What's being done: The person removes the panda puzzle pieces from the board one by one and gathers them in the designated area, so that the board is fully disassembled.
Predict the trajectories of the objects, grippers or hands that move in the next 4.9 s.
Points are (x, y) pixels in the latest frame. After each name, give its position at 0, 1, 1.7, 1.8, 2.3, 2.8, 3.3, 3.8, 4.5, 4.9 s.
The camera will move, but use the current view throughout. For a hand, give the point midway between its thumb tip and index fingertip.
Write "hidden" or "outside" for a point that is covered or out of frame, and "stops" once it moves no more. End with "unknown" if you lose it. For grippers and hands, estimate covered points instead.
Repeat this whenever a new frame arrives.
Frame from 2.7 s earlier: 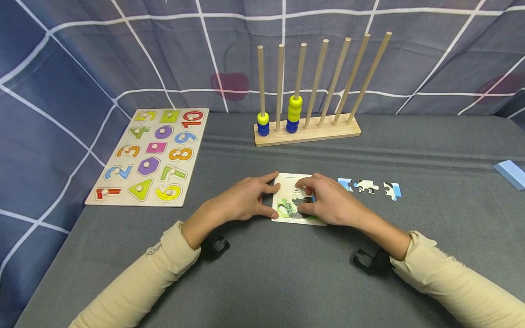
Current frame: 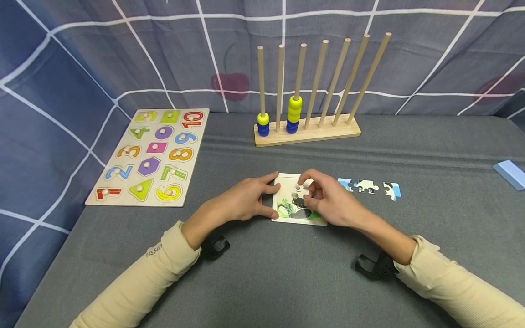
white and black panda center puzzle piece: (300, 195) (343, 210) (371, 210) (371, 210) (372, 207) stops
right hand: (301, 195) (343, 208) (372, 209) (373, 208) (371, 208) (370, 207) (371, 210) (370, 210) (352, 206) (319, 205)

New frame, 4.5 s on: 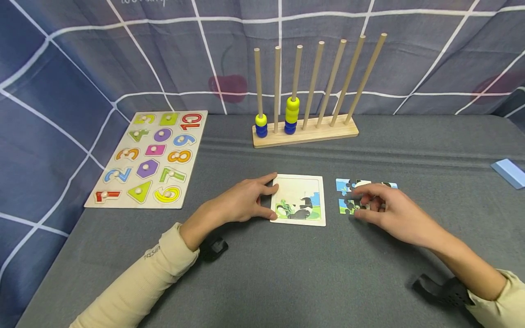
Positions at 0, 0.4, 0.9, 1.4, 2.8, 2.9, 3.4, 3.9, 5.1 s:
blue and black panda edge puzzle piece: (312, 200) (312, 200) (312, 201) (311, 201) (311, 200) (311, 200) (311, 200) (312, 200) (380, 210)
right hand: (350, 206) (317, 206) (304, 203) (304, 206) (310, 202) (310, 201) (309, 202) (311, 202) (378, 212)

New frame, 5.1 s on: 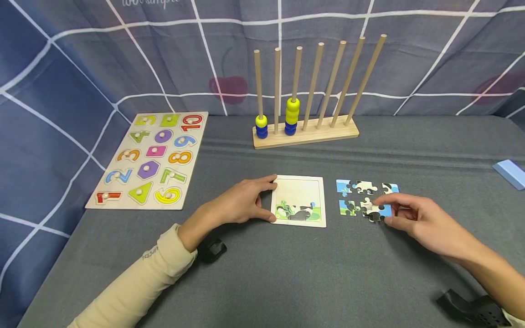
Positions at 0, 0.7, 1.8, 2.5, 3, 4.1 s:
blue and black panda edge puzzle piece: (381, 211) (399, 210) (394, 210) stops
right hand: (378, 213) (399, 213) (397, 210) (360, 212) (302, 211) (281, 213)

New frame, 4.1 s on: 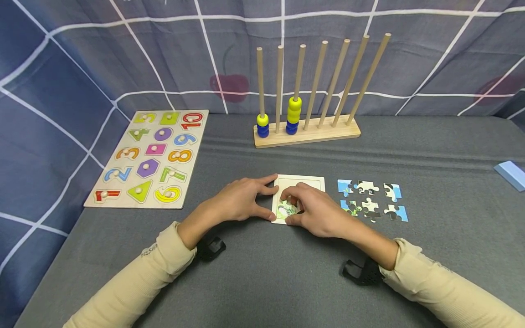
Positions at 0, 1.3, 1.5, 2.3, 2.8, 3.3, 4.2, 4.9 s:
green bamboo corner puzzle piece: (284, 211) (284, 210) (284, 210) (291, 212) (330, 224) (352, 235) stops
right hand: (282, 213) (286, 209) (286, 208) (295, 209) (333, 221) (355, 231) (350, 231) (348, 231)

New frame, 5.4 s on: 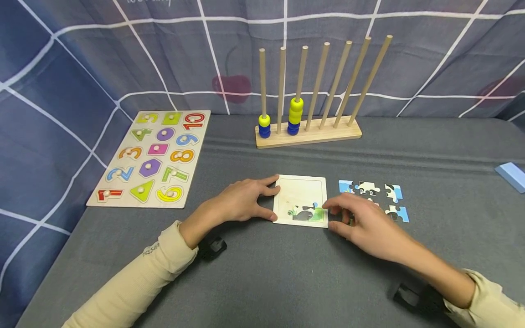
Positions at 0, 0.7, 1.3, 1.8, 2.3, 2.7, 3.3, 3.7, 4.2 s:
black and green panda body puzzle piece: (301, 215) (300, 214) (300, 214) (300, 214) (300, 214) (300, 214) (304, 212) (321, 214) (360, 226)
right hand: (324, 220) (304, 218) (305, 217) (306, 215) (308, 215) (307, 213) (311, 211) (328, 213) (368, 224)

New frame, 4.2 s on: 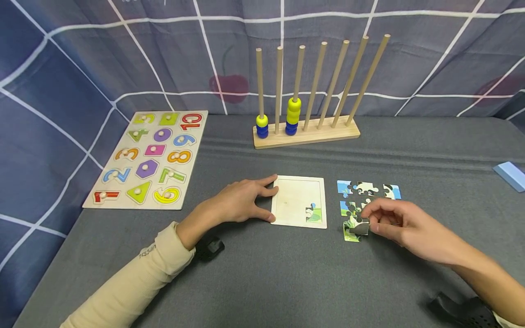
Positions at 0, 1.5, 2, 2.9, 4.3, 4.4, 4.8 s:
black and green panda body puzzle piece: (358, 227) (374, 237) (374, 235) (370, 234) hidden hidden hidden
right hand: (367, 225) (377, 242) (378, 238) (368, 231) (311, 217) stops

